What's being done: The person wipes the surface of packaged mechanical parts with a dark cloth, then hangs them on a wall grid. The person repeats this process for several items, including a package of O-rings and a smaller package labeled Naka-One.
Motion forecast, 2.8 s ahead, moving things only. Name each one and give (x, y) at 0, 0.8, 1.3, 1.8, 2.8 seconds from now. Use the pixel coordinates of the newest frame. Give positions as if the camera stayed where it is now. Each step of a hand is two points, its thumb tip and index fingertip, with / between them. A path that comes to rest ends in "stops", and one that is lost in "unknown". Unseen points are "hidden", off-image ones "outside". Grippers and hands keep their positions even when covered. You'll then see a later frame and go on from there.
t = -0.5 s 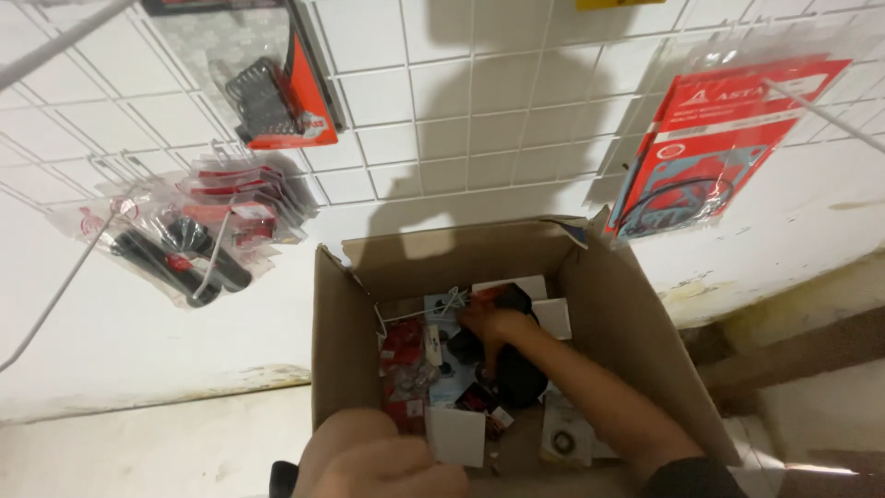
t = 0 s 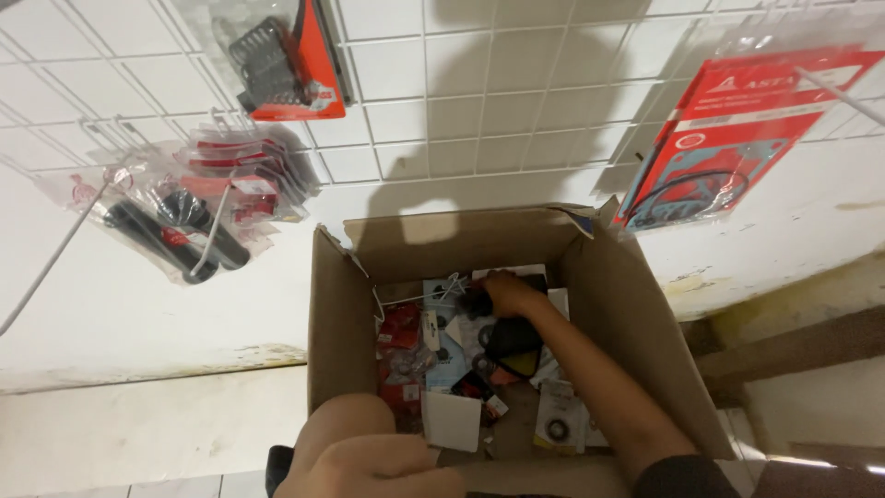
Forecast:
dark cloth: (477, 300) (569, 248) (523, 243) (507, 259) (537, 238)
black carded package of parts: (513, 349) (521, 285) (505, 205) (510, 193) (516, 212)
right hand: (496, 309)/(474, 283) (565, 294)/(546, 213) (526, 253)/(527, 224) (509, 255)/(497, 249) (545, 257)/(531, 204)

